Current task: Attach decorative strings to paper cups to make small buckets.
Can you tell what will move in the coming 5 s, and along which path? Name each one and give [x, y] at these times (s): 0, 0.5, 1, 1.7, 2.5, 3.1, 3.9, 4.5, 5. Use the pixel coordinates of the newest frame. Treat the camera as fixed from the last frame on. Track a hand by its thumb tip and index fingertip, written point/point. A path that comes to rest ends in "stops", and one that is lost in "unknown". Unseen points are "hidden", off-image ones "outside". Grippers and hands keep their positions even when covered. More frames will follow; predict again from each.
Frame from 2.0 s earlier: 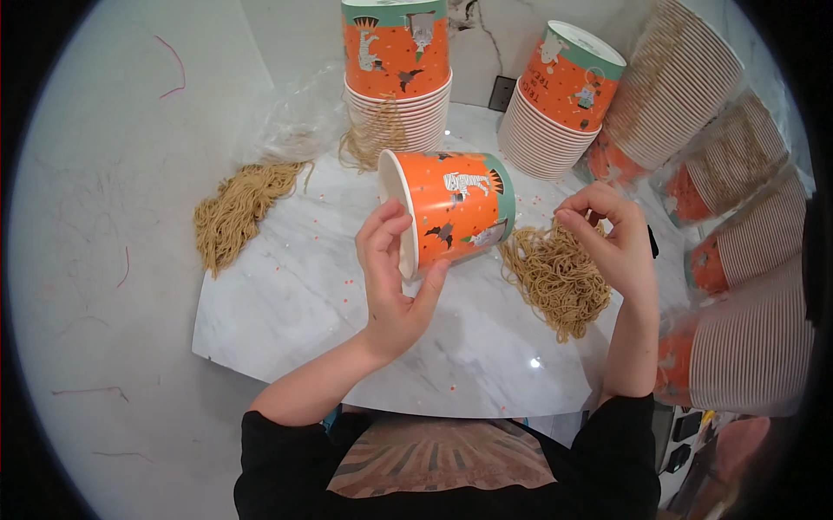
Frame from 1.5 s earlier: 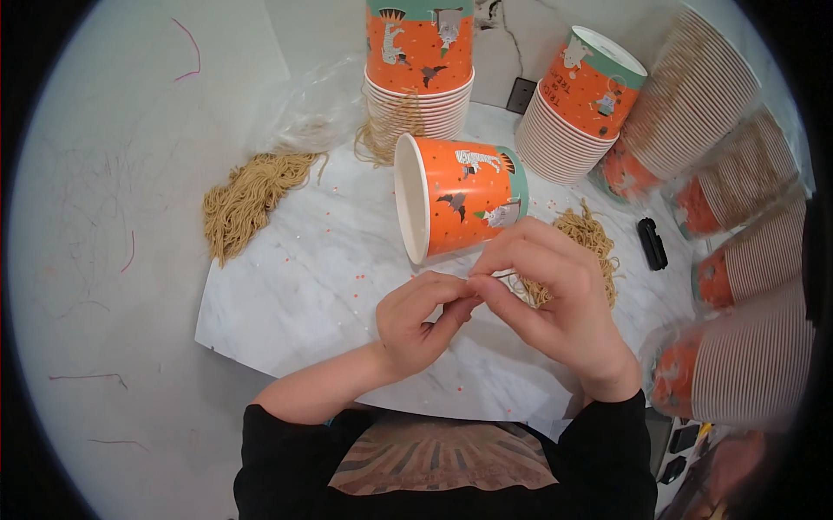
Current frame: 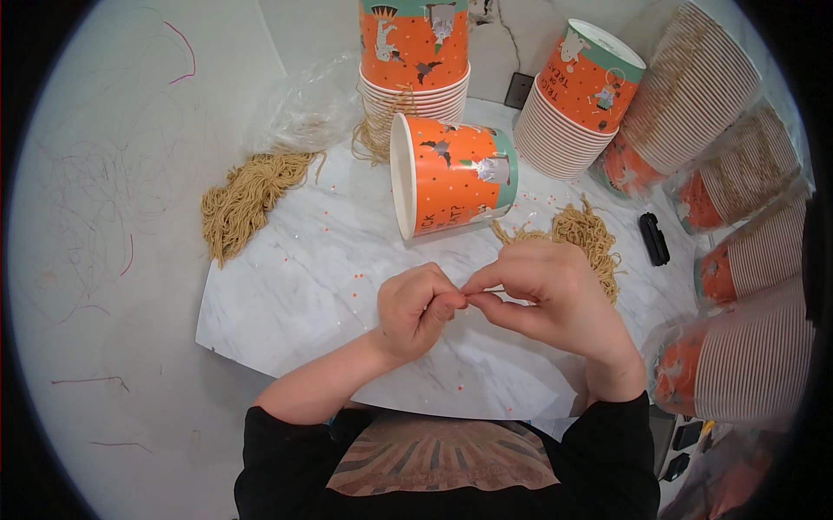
orange Halloween paper cup: [452, 175] [458, 176] [444, 204] [446, 207] [438, 214] [436, 215] [480, 314] [519, 358] [519, 352]
tan twine string: [487, 291] [523, 228] [486, 231] [474, 242] [463, 255] [461, 250] [491, 239] [466, 276] [471, 259]
left hand: [463, 295]/[454, 302] [428, 223]/[406, 176] [469, 276]/[438, 209] [473, 281]/[441, 214] [445, 258]/[451, 243] [432, 263]/[435, 256] [465, 224]/[456, 220] [496, 276]/[541, 222] [425, 253]/[436, 216]
right hand: [483, 303]/[477, 293] [512, 232]/[515, 221] [493, 239]/[502, 225] [488, 256]/[497, 243] [480, 274]/[484, 250] [487, 265]/[486, 242] [510, 251]/[501, 226] [502, 276]/[494, 272] [501, 276]/[498, 269]

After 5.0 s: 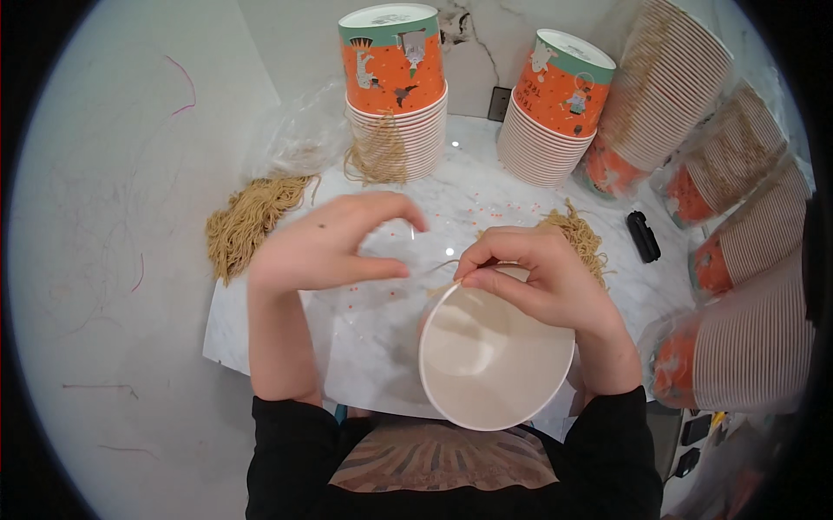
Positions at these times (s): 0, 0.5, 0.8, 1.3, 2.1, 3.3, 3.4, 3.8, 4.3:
orange Halloween paper cup: [492, 347] [493, 341] [489, 342] [489, 342] [488, 341] [485, 340] [485, 336] [486, 313] [488, 313]
tan twine string: [446, 265] [437, 253] [430, 249] [462, 247] [467, 253] [466, 244] [467, 241] [487, 211] [489, 214]
left hand: [407, 263]/[416, 229] [435, 267]/[439, 256] [429, 263]/[427, 254] [456, 248]/[449, 235] [460, 255]/[466, 248] [466, 234]/[469, 226] [469, 230]/[471, 224] [479, 206]/[479, 199] [483, 211]/[481, 203]
right hand: [475, 280]/[472, 273] [475, 262]/[474, 253] [482, 237]/[479, 231] [489, 243]/[490, 236] [489, 259]/[486, 250] [480, 247]/[488, 240] [484, 240]/[489, 233] [499, 206]/[500, 205] [498, 207]/[499, 205]

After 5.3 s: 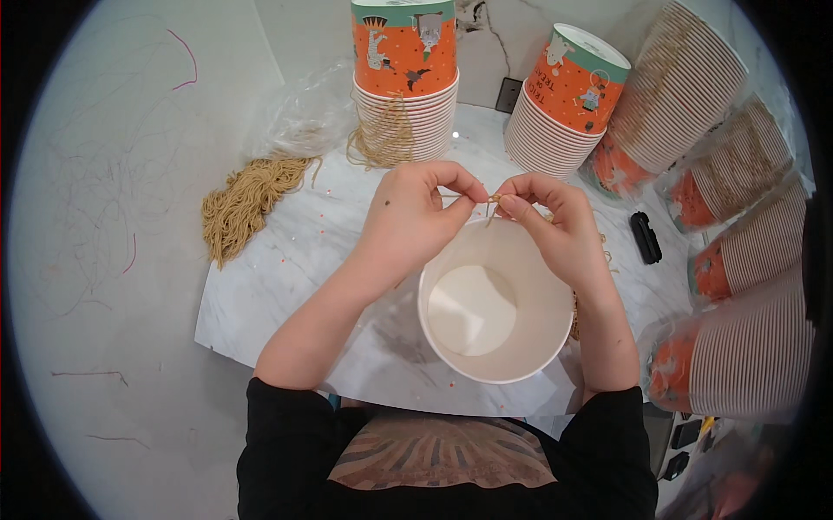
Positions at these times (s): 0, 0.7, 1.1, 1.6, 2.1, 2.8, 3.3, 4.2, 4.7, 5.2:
orange Halloween paper cup: [493, 302] [488, 302] [488, 301] [485, 303] [491, 306] [489, 313] [491, 338] [489, 334] [491, 335] [491, 324]
tan twine string: [488, 203] [484, 210] [483, 209] [473, 210] [478, 207] [481, 215] [486, 224] [477, 217] [475, 213] [449, 203]
left hand: [472, 203]/[472, 196] [482, 203]/[477, 207] [482, 205]/[478, 212] [464, 201]/[462, 208] [464, 196]/[458, 188] [464, 194]/[465, 191] [471, 207]/[471, 206] [465, 212]/[460, 205] [459, 204]/[455, 199] [420, 185]/[414, 183]
right hand: [505, 201]/[500, 199] [497, 211]/[502, 205] [489, 218]/[499, 212] [497, 217]/[505, 212] [497, 229]/[499, 224] [498, 238]/[502, 233] [496, 210]/[495, 226] [483, 219]/[481, 220] [486, 223]/[485, 225] [493, 235]/[487, 237]

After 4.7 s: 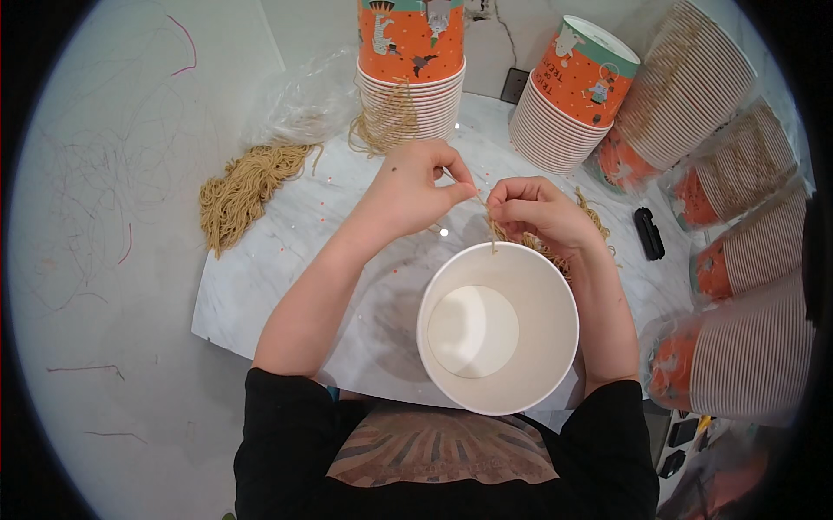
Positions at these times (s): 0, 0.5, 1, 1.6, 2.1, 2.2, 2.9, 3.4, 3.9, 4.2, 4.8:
orange Halloween paper cup: [496, 328] [496, 317] [481, 321] [477, 333] [470, 339] [471, 339] [470, 337] [482, 345] [444, 303] [421, 269] [419, 250]
tan twine string: [483, 203] [456, 192] [448, 195] [447, 199] [455, 204] [458, 203] [394, 217] [513, 241] [540, 197] [514, 172] [499, 157]
left hand: [467, 194]/[462, 188] [426, 173]/[420, 171] [421, 176]/[412, 175] [427, 181]/[417, 179] [445, 184]/[439, 181] [452, 182]/[445, 173] [490, 264]/[491, 250] [498, 273]/[507, 262] [449, 222]/[451, 209] [410, 191]/[407, 178] [416, 173]/[418, 137]
right hand: [493, 214]/[492, 216] [500, 226]/[494, 228] [489, 230]/[483, 232] [485, 245]/[477, 246] [472, 228]/[460, 247] [474, 212]/[461, 235] [498, 248]/[471, 234] [516, 253]/[507, 249] [621, 191]/[616, 188] [621, 175]/[613, 172] [615, 157]/[596, 133]

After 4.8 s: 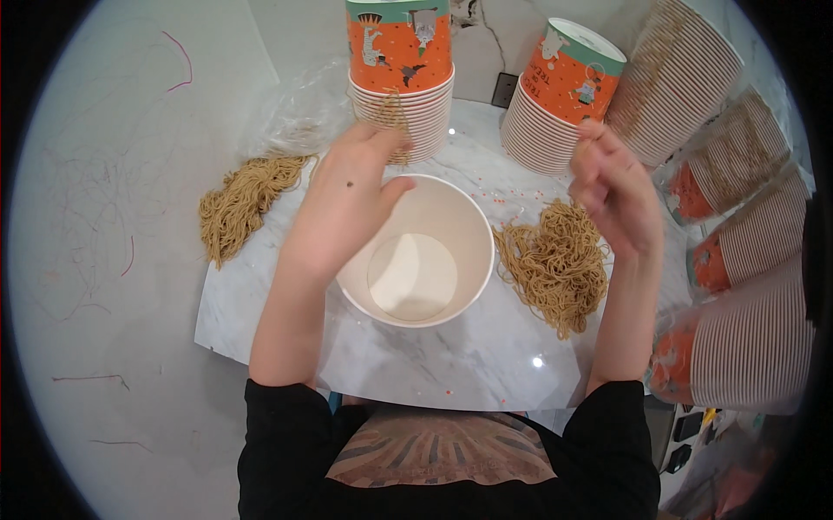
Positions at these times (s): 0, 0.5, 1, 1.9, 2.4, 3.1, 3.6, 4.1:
orange Halloween paper cup: [414, 253] [414, 253] [414, 253] [486, 239] [474, 235] [483, 214] [480, 244] [480, 249]
tan twine string: [488, 162] [506, 232] [502, 239] [495, 243] [488, 239] [495, 223] [493, 229] [501, 231]
left hand: [409, 181]/[410, 146] [493, 242]/[492, 239] [486, 246]/[463, 271] [478, 241]/[482, 208] [469, 252]/[478, 201] [469, 231]/[467, 213] [474, 229]/[473, 216] [482, 239]/[460, 214]
right hand: [601, 156]/[582, 134] [523, 227]/[520, 200] [520, 246]/[516, 233] [513, 253]/[515, 241] [505, 261]/[507, 242] [513, 225]/[515, 212] [509, 214]/[513, 202] [505, 216]/[510, 204]

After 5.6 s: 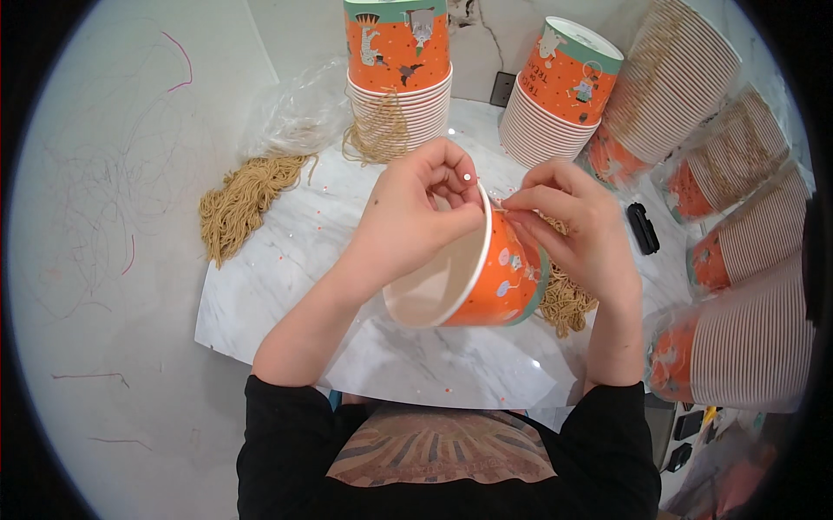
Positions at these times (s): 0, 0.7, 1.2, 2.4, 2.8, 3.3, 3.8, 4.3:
orange Halloween paper cup: [469, 257] [461, 283] [471, 279] [469, 316] [472, 328] [473, 331] [476, 328] [475, 324]
tan twine string: [501, 214] [501, 198] [484, 198] [407, 283] [415, 313] [421, 315] [422, 313] [429, 305]
left hand: [478, 211]/[470, 187] [494, 231]/[481, 194] [462, 164]/[448, 160] [459, 190]/[473, 151] [448, 229]/[453, 189] [458, 243]/[449, 232] [456, 241]/[448, 231] [463, 228]/[452, 224]
right hand: [521, 215]/[519, 203] [507, 241]/[512, 212] [522, 222]/[520, 211] [505, 232]/[500, 223] [489, 249]/[482, 241] [490, 248]/[484, 241] [482, 228]/[474, 226] [483, 231]/[483, 204]

